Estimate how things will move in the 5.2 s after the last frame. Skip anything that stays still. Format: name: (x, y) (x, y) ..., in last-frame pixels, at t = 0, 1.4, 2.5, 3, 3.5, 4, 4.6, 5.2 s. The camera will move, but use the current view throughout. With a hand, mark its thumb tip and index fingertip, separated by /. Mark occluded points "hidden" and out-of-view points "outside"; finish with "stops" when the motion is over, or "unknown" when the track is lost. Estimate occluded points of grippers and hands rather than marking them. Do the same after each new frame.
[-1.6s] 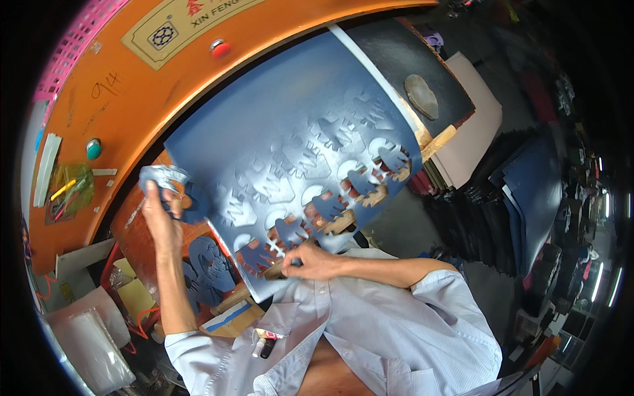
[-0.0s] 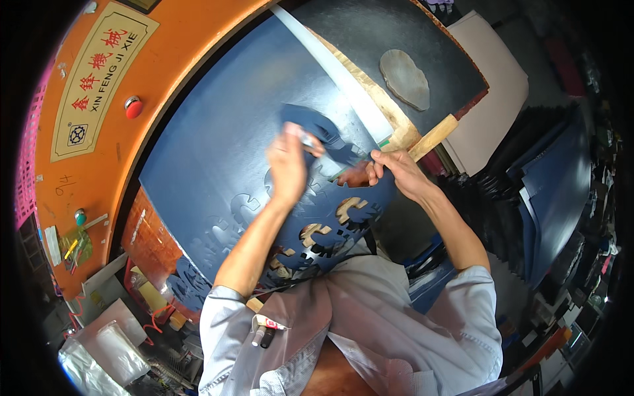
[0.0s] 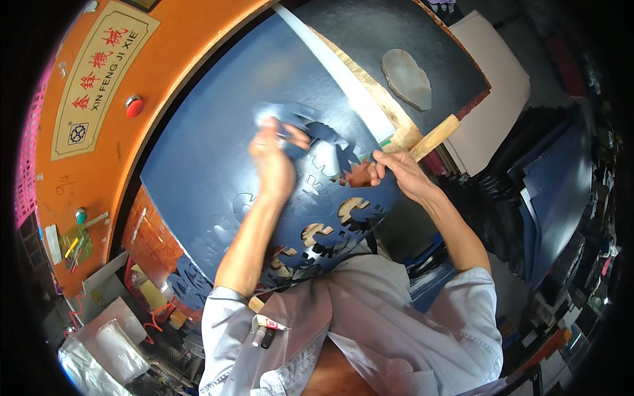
blue leather sheet with cutouts: (260, 158) (271, 163) (250, 173) (242, 169) (241, 172) (241, 170) (191, 199) (191, 199)
bunch of blue cut pieces: (295, 127) (149, 180) (199, 219) (224, 224) (191, 240) (181, 237) (138, 275) (193, 308)
left hand: (275, 126)/(291, 128) (151, 184)/(165, 181) (201, 231)/(198, 219) (223, 227)/(232, 229) (206, 258)/(200, 242) (169, 242)/(177, 232) (124, 282)/(136, 278) (197, 318)/(195, 312)
right hand: (376, 153)/(386, 177) (343, 205)/(347, 197) (284, 246)/(291, 239) (270, 233)/(278, 245) (246, 273)/(252, 267) (250, 252)/(253, 256) (186, 255)/(187, 239) (188, 302)/(181, 296)

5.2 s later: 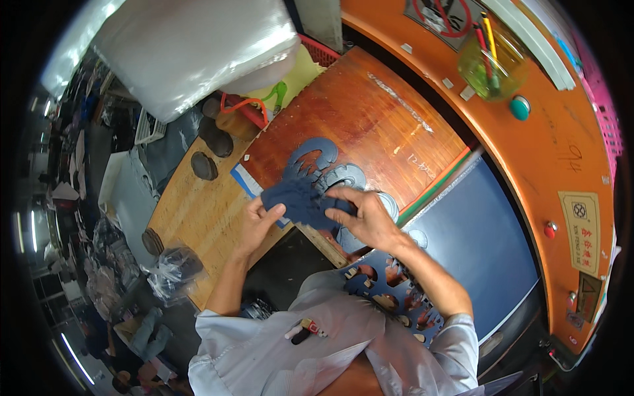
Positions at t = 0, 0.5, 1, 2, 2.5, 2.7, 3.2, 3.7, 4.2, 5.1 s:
blue leather sheet with cutouts: (461, 257) (461, 257) (461, 257) (480, 266) (481, 281) (486, 279) (477, 268) (494, 258) (502, 249) (515, 221)
oval metal cutting die: (489, 345) (489, 345) (489, 345) (489, 345) (489, 345) (489, 345) (501, 334) (459, 217) (460, 201) hidden
bunch of blue cut pieces: (302, 203) (306, 162) (305, 167) (308, 144) stops
reddish wooden sliding board: (441, 223) (441, 223) (441, 223) (441, 223) (441, 223) (441, 223) (441, 223) (441, 223) (459, 232) (495, 210)
left hand: (282, 204)/(285, 193) (304, 191)/(289, 159) (308, 188)/(287, 155) (358, 270)/(357, 247) (394, 209)/(383, 219) (393, 207)/(381, 214) (400, 210)/(390, 212) (406, 224)/(395, 227) (399, 231)/(392, 231) (453, 162)/(444, 168)
right hand: (329, 212)/(328, 191) (322, 148)/(326, 132) (322, 145)/(319, 141) (447, 270)/(454, 265) (472, 339)/(461, 346) (473, 341)/(469, 348) (492, 332)/(503, 331) (438, 231)/(462, 216) (475, 238)/(482, 231) (518, 260)/(521, 260)

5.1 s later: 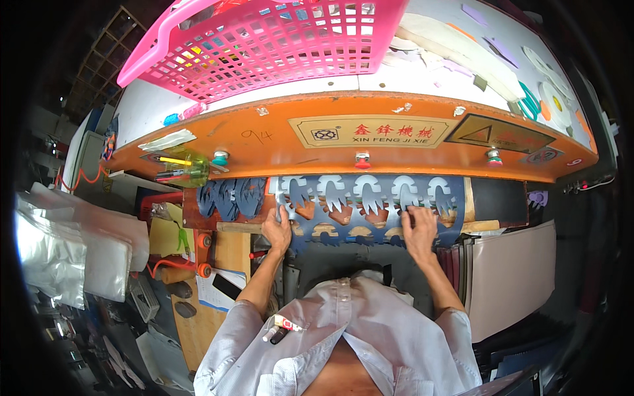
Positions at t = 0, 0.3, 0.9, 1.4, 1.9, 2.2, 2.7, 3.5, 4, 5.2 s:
blue leather sheet with cutouts: (369, 193) (368, 188) (364, 218) (367, 222) (363, 213) (367, 210) (366, 205) (359, 233) (355, 238) (381, 235)
oval metal cutting die: hidden hidden (303, 202) (349, 222) (334, 195) (334, 195) (334, 195) (334, 195) (370, 237) hidden
reddish wooden sliding board: (357, 193) (353, 188) (339, 220) (330, 222) (341, 218) (350, 216) (355, 207) (339, 242) (333, 240) (379, 240)
left hand: (283, 207)/(285, 214) (284, 202)/(285, 209) (285, 262)/(284, 269) (286, 290)/(286, 292) (279, 253)/(279, 256) (275, 234)/(275, 239) (271, 216)/(271, 217) (302, 278)/(292, 268) (307, 304)/(301, 298) (312, 236)/(307, 237)
right hand: (408, 213)/(411, 210) (395, 213)/(402, 208) (304, 228)/(319, 198) (334, 242)/(348, 213) (388, 198)/(392, 193) (484, 192)/(481, 194) (459, 221)/(455, 229) (385, 243)/(406, 227) (359, 264)/(373, 235) (460, 250)/(462, 249)

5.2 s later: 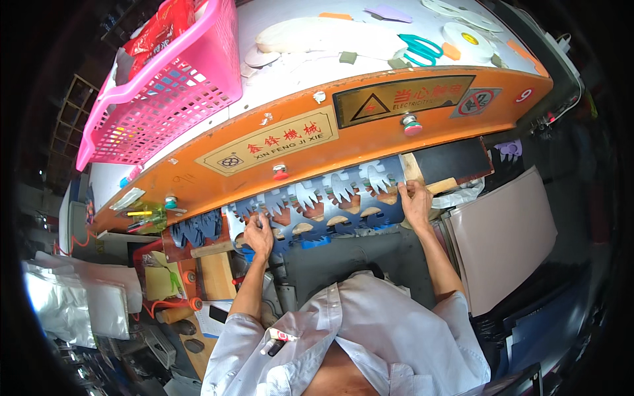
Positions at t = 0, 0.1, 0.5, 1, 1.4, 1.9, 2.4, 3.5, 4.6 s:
blue leather sheet with cutouts: (317, 193) (312, 189) (311, 193) (319, 225) (323, 234) (323, 229) (329, 197) (332, 202) (319, 215)
oval metal cutting die: hidden hidden hidden (314, 212) (353, 217) (350, 211) hidden (350, 183) (381, 180)
reddish wooden sliding board: (312, 195) (308, 191) (304, 199) (303, 232) (300, 228) (309, 238) (324, 201) (337, 204) (318, 216)
left hand: (263, 214)/(262, 218) (262, 213)/(261, 216) (264, 214)/(264, 217) (281, 280)/(278, 279) (283, 303)/(282, 304) (280, 277)/(279, 279) (266, 224)/(264, 227) (276, 251)/(276, 255) (278, 259)/(277, 261)
right hand: (400, 183)/(406, 185) (399, 181)/(404, 185) (401, 182)/(407, 189) (313, 234)/(325, 206) (348, 238)/(355, 211) (358, 218)/(369, 202) (421, 185)/(424, 189) (359, 207)/(378, 189) (397, 174)/(404, 165)

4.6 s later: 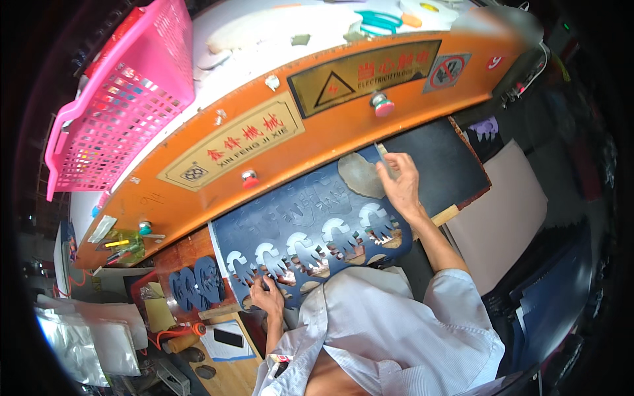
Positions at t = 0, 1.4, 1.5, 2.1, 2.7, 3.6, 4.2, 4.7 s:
blue leather sheet with cutouts: (302, 223) (309, 219) (314, 219) (325, 225) (320, 228) (302, 250) (298, 244) (298, 237)
oval metal cutting die: (361, 175) (358, 177) (358, 177) (361, 237) (353, 231) (320, 243) (241, 255) (236, 256)
reddish wooden sliding board: (297, 226) (317, 196) (319, 199) (323, 211) (290, 245) stops
left hand: (265, 276)/(264, 277) (252, 247)/(251, 254) (255, 250)/(254, 257) (330, 259)/(326, 266) (336, 270)/(332, 276) (333, 335)/(334, 328) (254, 333)/(258, 335) (257, 322)/(260, 326)
right hand: (378, 166)/(385, 155) (384, 209)/(389, 203) (386, 214)/(390, 208) (360, 259)/(370, 232) (356, 256)/(367, 229) (318, 262)/(325, 234) (243, 273)/(244, 249) (240, 271)/(237, 249)

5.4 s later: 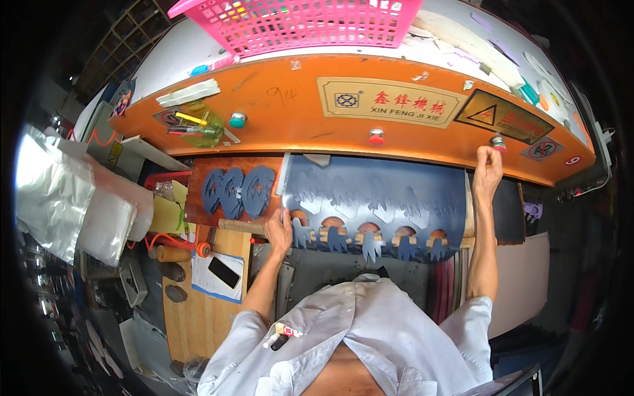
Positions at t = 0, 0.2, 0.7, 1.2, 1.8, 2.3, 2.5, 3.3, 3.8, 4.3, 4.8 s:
blue leather sheet with cutouts: (374, 193) (375, 183) (377, 180) (367, 211) (367, 228) (374, 216) (371, 201) (381, 178) (376, 193) (372, 226) (369, 220)
oval metal cutting die: (317, 158) (317, 158) (317, 158) (317, 158) (332, 194) (345, 179) (345, 179) (345, 179) (345, 179) (346, 188) (380, 188)
reddish wooden sliding board: (357, 193) (363, 185) (362, 183) (348, 212) (336, 222) (349, 213) (350, 201) (374, 178) (361, 196) (352, 219) (352, 219)
left hand: (286, 209)/(286, 220) (286, 193)/(286, 201) (284, 190)/(285, 195) (282, 244)/(285, 251) (279, 290)/(283, 296) (283, 257)/(286, 265) (285, 231)/(286, 236) (285, 181)/(285, 185) (286, 210)/(286, 214) (276, 276)/(280, 282) (275, 263)/(282, 269)
right hand: (482, 150)/(482, 153) (478, 188)/(479, 192) (466, 202)/(461, 214) (449, 233)/(458, 232) (331, 224)/(345, 201) (363, 205)/(375, 191) (459, 160)/(458, 162) (463, 201)/(463, 208) (462, 222)/(463, 227) (342, 223)/(354, 200) (373, 216)/(388, 193)

